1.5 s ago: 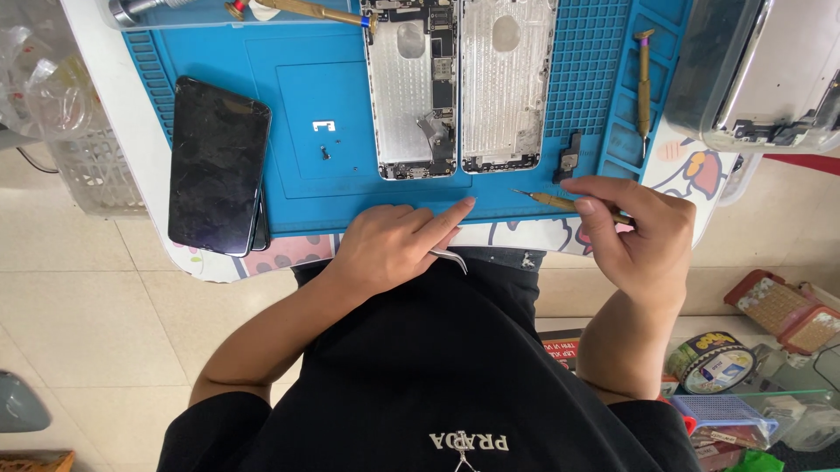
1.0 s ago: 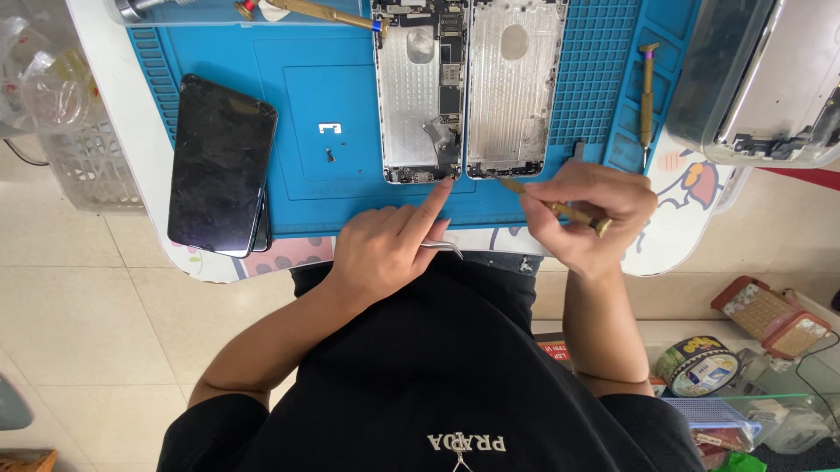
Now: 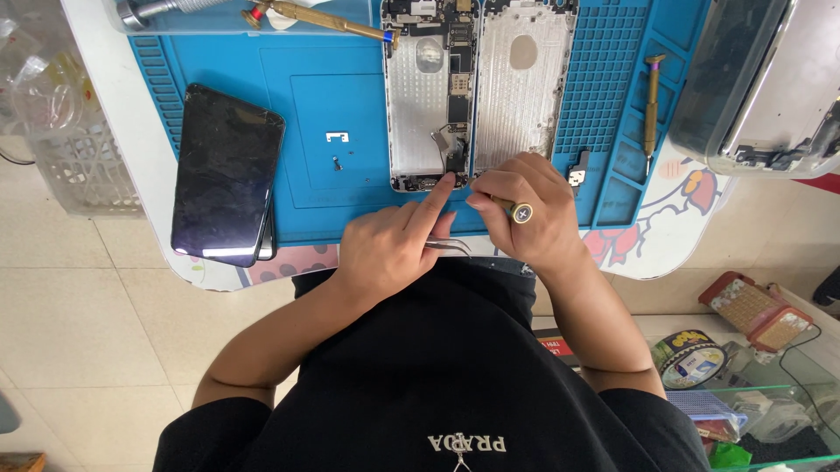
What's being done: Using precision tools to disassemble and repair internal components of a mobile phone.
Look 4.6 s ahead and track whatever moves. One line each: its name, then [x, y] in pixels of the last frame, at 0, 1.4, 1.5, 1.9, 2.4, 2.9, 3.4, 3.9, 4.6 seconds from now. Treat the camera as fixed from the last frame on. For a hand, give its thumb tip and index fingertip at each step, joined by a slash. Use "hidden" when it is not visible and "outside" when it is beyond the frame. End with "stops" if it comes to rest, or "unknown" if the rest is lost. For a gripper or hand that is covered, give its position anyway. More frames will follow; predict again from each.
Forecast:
gold precision screwdriver: [508, 207] hidden hidden hidden hidden hidden [497, 198] [568, 218] [564, 218]
curved metal tweezers: [441, 244] [436, 249] [437, 249] [439, 251] [440, 249] [440, 249] [440, 249] [448, 265] [469, 260]
left hand: [451, 219]/[450, 173] [441, 223]/[441, 194] [443, 219]/[437, 196] [449, 222]/[448, 181] [448, 220]/[449, 180] [448, 219]/[450, 178] [449, 219]/[452, 177] [457, 238]/[473, 206] [472, 240]/[501, 206]
right hand: [467, 193]/[485, 187] [464, 211]/[441, 152] [470, 219]/[432, 158] [482, 201]/[491, 141] [493, 208]/[460, 138] [467, 208]/[464, 144] [493, 205]/[488, 172] [545, 215]/[560, 184] [544, 214]/[557, 189]

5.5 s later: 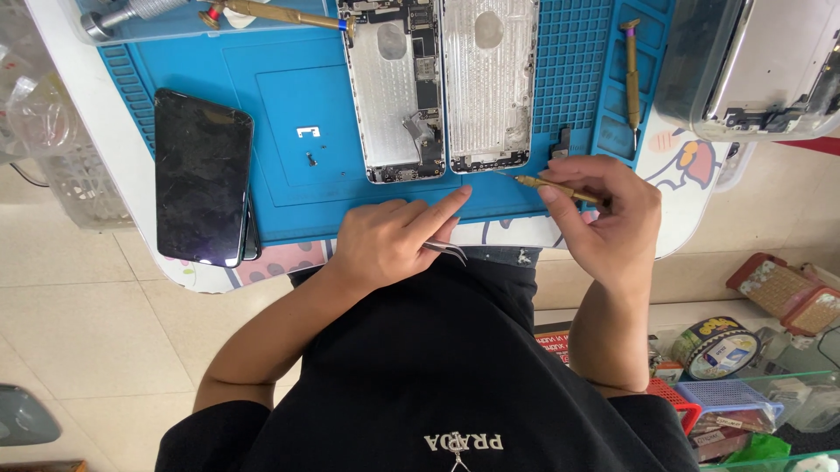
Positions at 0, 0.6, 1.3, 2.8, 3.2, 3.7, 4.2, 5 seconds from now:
gold precision screwdriver: [560, 189] [577, 90] [579, 98] stops
curved metal tweezers: [438, 246] [466, 242] [504, 235] [593, 133] [599, 149] [451, 194] [464, 192] [462, 191]
left hand: [452, 220]/[465, 189] [444, 230]/[457, 203] [512, 253]/[492, 134] [428, 225]/[444, 210] [420, 234]/[436, 216] [403, 213]/[396, 170] [403, 209]/[396, 167] [399, 205]/[397, 166]
right hand: [545, 189]/[557, 167] [578, 153]/[548, 114] [491, 236]/[498, 221] [574, 108]/[607, 50] [583, 141]/[595, 106] [459, 206]/[428, 169] [460, 198]/[451, 178] [459, 193]/[448, 173]

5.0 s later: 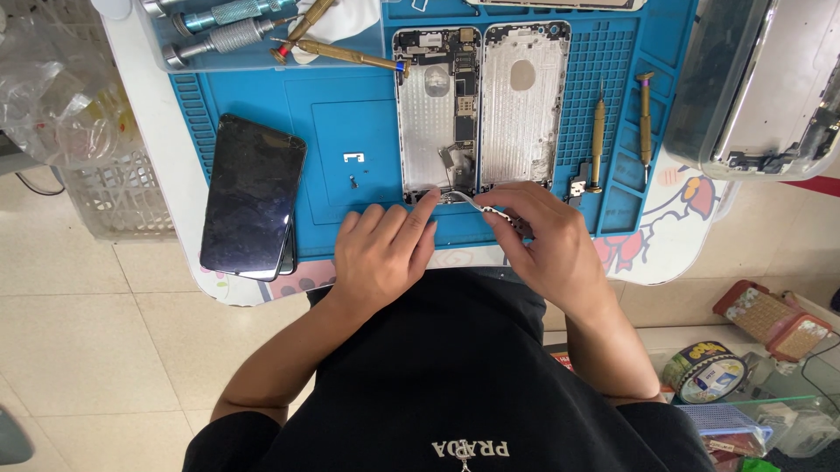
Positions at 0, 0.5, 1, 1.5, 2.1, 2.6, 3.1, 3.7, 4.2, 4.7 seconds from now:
curved metal tweezers: [495, 212] [503, 210] [504, 209] [502, 207] [494, 204] [496, 200] [506, 196] [557, 203] [617, 212] [626, 210]
small gray flex part with thin antenna wire: [448, 157] [435, 158] [430, 158] [430, 158] [422, 166] [423, 163] [423, 163] [433, 165] [441, 166] [440, 162]
left hand: [431, 224]/[434, 188] [425, 219]/[434, 185] [423, 218]/[434, 186] [421, 215]/[434, 185] [423, 215]/[434, 185] [422, 217]/[432, 185] [420, 220]/[432, 188] [439, 215]/[434, 192] [448, 200]/[436, 193] [448, 190]/[436, 188]
right hand: [492, 215]/[483, 196] [498, 213]/[489, 194] [494, 213]/[486, 192] [494, 209]/[490, 191] [490, 205]/[485, 189] [494, 202]/[496, 181] [501, 196]/[506, 184] [548, 204]/[556, 192] [607, 208]/[615, 207] [608, 207]/[617, 194]

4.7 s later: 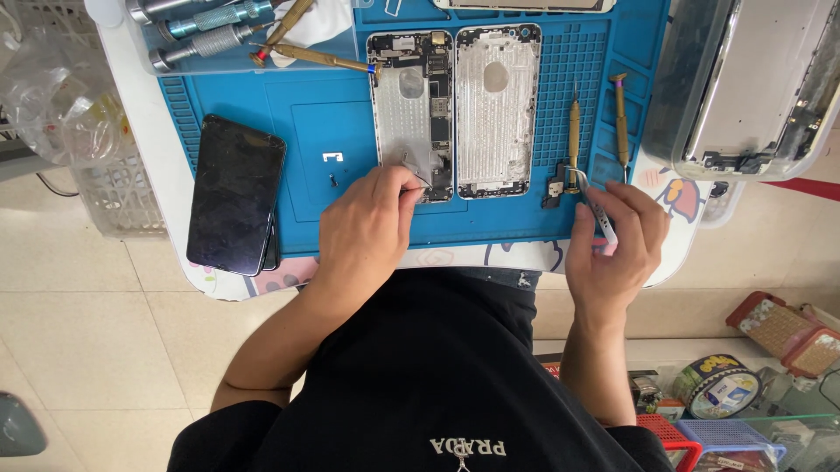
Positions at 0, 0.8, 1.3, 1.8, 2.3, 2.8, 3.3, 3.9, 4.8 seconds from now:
curved metal tweezers: [597, 210] [597, 198] [597, 198] [597, 198] [597, 198] [597, 198] [597, 198] [588, 198] [574, 198]
left hand: [419, 189]/[406, 187] [425, 234]/[425, 226] [370, 194]/[369, 182] [368, 194]/[364, 179] [365, 191]/[361, 175] [359, 197]/[357, 180] [392, 233]/[385, 192] [408, 233]/[399, 176] [383, 229]/[382, 204]
right hand: [582, 207]/[590, 194] [460, 181]/[465, 168] [438, 180]/[441, 159] [438, 175]/[445, 162] [448, 173]/[450, 157] [398, 213]/[381, 180] [464, 174]/[459, 138] [549, 175]/[547, 156] [574, 202]/[579, 178]

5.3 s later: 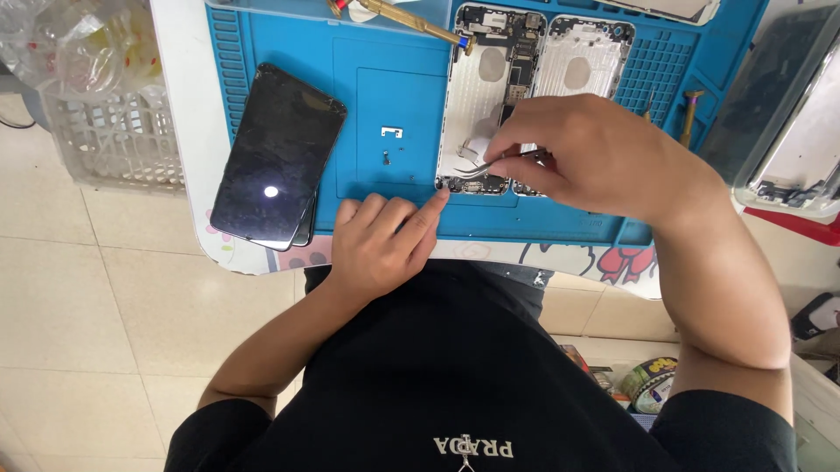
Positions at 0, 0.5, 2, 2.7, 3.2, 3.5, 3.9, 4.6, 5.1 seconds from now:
curved metal tweezers: [505, 159] [501, 140] [490, 153] [493, 144] [488, 146] [486, 148] [485, 156] [485, 153] [482, 161]
right hand: [498, 176]/[496, 158] [510, 144]/[512, 130] [487, 163]/[477, 151] [487, 158]/[478, 144] [485, 157]/[474, 146] [485, 159]/[473, 149] [486, 164]/[475, 157] stops

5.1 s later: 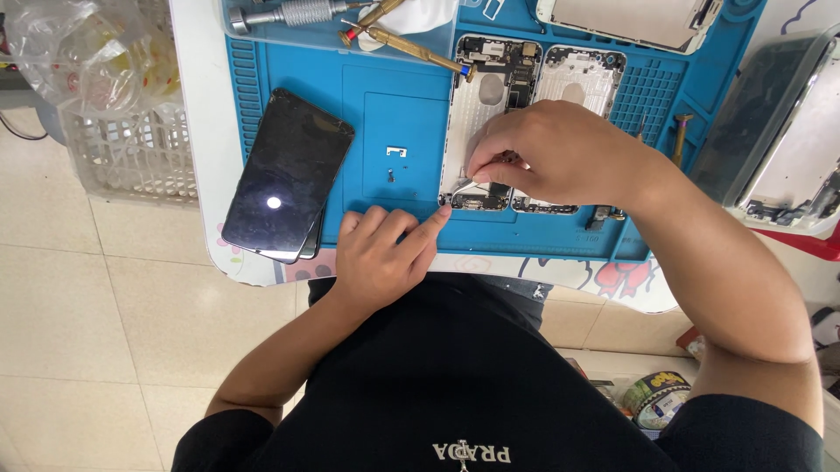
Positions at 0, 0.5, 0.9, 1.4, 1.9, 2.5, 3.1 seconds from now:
curved metal tweezers: [486, 174] [484, 176] [487, 179] [487, 177] [499, 165] [518, 170] [623, 188]
left hand: [429, 230]/[448, 207] [428, 229]/[447, 207] [428, 227]/[447, 206] [429, 232]/[450, 207] [426, 230]/[447, 208] [454, 211]/[455, 180] [455, 189]/[451, 187]
right hand: [484, 178]/[478, 172] [486, 179]/[479, 170] [490, 183]/[481, 177] [489, 181]/[480, 172] [498, 167]/[490, 163] [515, 178]/[510, 163] [624, 192]/[631, 172]

